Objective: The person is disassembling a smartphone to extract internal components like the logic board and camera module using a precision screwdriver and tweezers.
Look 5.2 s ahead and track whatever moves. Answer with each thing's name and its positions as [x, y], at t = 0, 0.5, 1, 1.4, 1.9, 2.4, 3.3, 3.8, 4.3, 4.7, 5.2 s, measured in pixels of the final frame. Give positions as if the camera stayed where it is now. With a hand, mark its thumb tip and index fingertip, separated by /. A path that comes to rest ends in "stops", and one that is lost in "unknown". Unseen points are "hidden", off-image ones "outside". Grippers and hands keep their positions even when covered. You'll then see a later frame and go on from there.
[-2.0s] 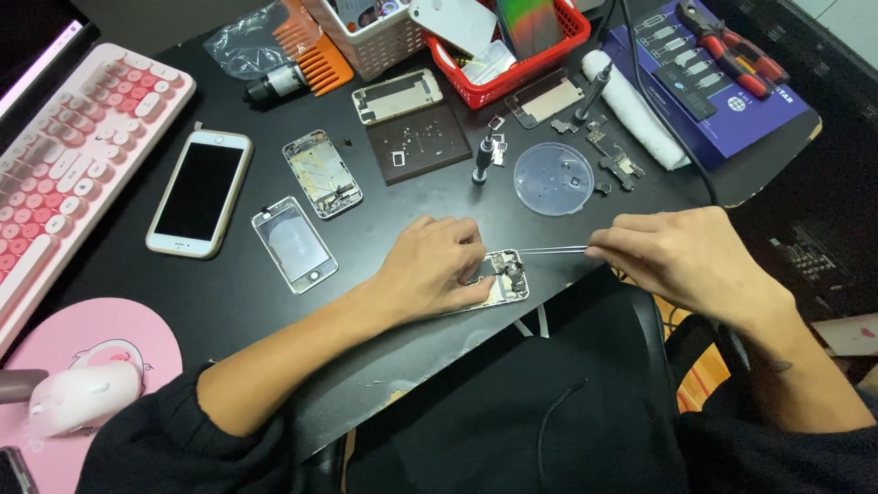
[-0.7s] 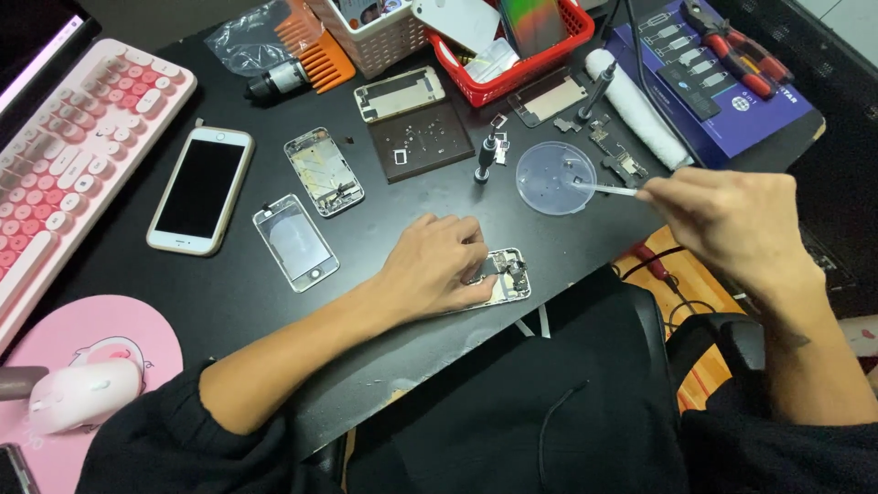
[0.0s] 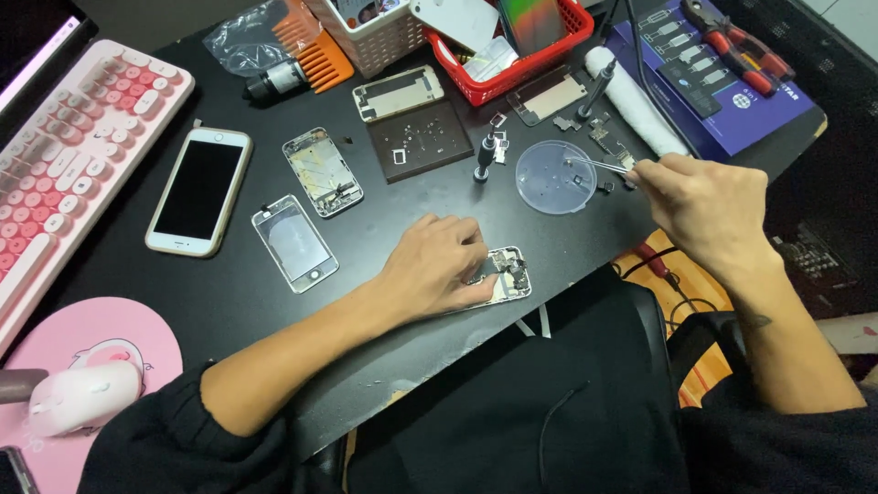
metal tweezers: [617, 169] [619, 156] [549, 257] [577, 256] [629, 253] [707, 360] [746, 384] [716, 400] [747, 389] [748, 341] [755, 331]
phone logic board: [495, 262] [495, 262] [486, 263] [489, 260] [527, 291] [553, 389] [561, 359] [558, 358] [570, 382] stops
left hand: [500, 286]/[460, 279] [498, 280]/[469, 272] [493, 277]/[491, 249] [507, 263]/[504, 242] [543, 302]/[531, 267] [564, 385]/[562, 374] [543, 386]/[573, 362] [552, 375]/[567, 369] [560, 381]/[581, 349] [567, 400]/[578, 335] [564, 397]/[574, 332]
right hand: [636, 168]/[649, 183] [617, 185]/[619, 165] [533, 317]/[523, 235] [538, 301]/[530, 225] [568, 281]/[569, 291] [609, 363]/[589, 361] [610, 410]/[589, 390] [602, 430]/[580, 406] [614, 398]/[592, 377] [620, 365]/[604, 354] [622, 364]/[607, 353]

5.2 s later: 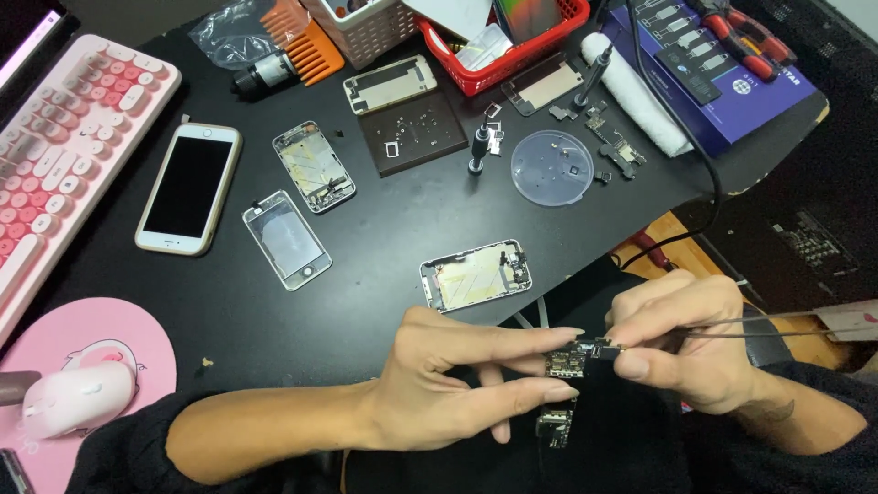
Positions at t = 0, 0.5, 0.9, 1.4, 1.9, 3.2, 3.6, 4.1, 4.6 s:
metal tweezers: [755, 327] [760, 314] [760, 313] [761, 313] [745, 310] [702, 258] [689, 247] [697, 243] [699, 245]
phone logic board: [564, 386] [561, 380] [553, 371] [553, 366] [551, 366] [546, 353] [545, 348] [541, 347] [542, 355]
left hand: [557, 398]/[567, 331] [554, 383]/[564, 325] [553, 365]/[562, 318] [556, 358]/[569, 318] [550, 356]/[570, 325] [535, 328]/[556, 309] [532, 321]/[553, 302] [530, 315]/[552, 304] [531, 321]/[557, 309]
right hand: [617, 361]/[603, 350] [616, 353]/[603, 347] [615, 354]/[604, 345] [613, 352]/[603, 342] [607, 346]/[595, 340] [595, 310]/[584, 312] [591, 305]/[580, 295] [589, 310]/[582, 288] [592, 325]/[586, 298]

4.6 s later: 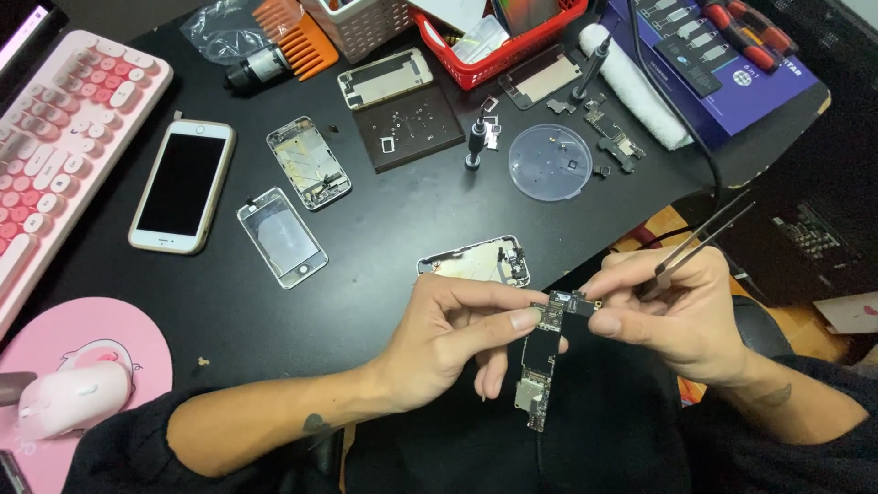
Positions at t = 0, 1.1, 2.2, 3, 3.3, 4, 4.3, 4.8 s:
metal tweezers: [700, 240] [698, 241] [692, 272] [704, 271] [704, 277] [697, 287] [701, 289] [694, 270]
phone logic board: [540, 353] [521, 326] [541, 353] [534, 358] [533, 358] [531, 359] [532, 356] [538, 355]
left hand: [529, 319]/[555, 306] [515, 290]/[536, 279] [549, 325]/[565, 376] [543, 317]/[573, 379] [541, 318]/[582, 370] [541, 321]/[579, 368] [543, 330]/[579, 365] [553, 342]/[540, 343]
right hand: [591, 322]/[585, 295] [587, 293]/[583, 264] [597, 298]/[598, 306] [597, 304]/[594, 309] [596, 306]/[593, 310] [599, 311]/[590, 316] [600, 311]/[590, 313] [600, 298]/[567, 290]

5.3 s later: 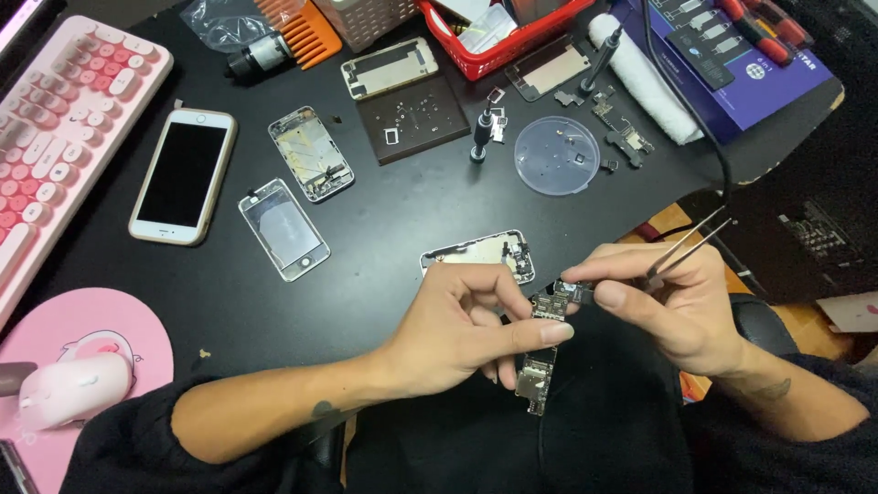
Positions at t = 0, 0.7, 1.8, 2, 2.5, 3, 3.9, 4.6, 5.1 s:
metal tweezers: [687, 246] [696, 218] [731, 260] [739, 263] [748, 261] [713, 265] [616, 361] [663, 358] [633, 344]
phone logic board: [543, 344] [497, 246] [532, 344] [532, 344] [530, 292] [531, 304] [520, 308] [531, 287] [525, 290]
left hand: [559, 334]/[522, 334] [507, 225]/[518, 234] [555, 317]/[583, 354] [556, 319]/[585, 348] [549, 310]/[532, 296] [554, 320]/[540, 302] [539, 309]/[525, 303] stops
right hand: [599, 290]/[568, 277] [603, 270]/[582, 226] [621, 285]/[590, 293] [624, 292]/[593, 295] [628, 281]/[594, 261] [607, 296]/[582, 282] [569, 295]/[572, 285] [582, 282]/[582, 284] [567, 288]/[568, 267]

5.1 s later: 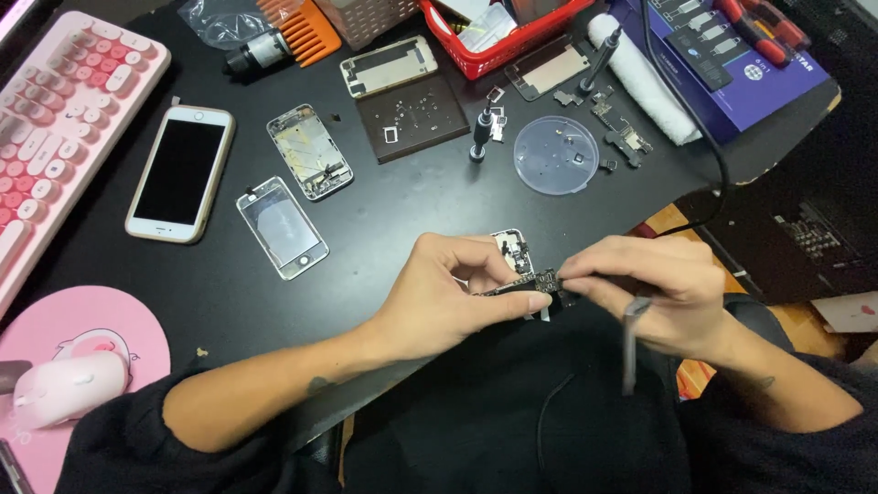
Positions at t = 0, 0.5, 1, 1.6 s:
metal tweezers: [631, 340] [628, 270] [689, 218] [864, 80]
phone logic board: [524, 287] [528, 279] [528, 278] [519, 264]
left hand: [543, 301]/[527, 302] [545, 298]/[528, 287] [540, 296]/[519, 291] [533, 279]/[505, 284]
right hand: [566, 285]/[566, 264] [571, 253]/[563, 259] [600, 237]/[579, 229] [778, 78]/[783, 71]

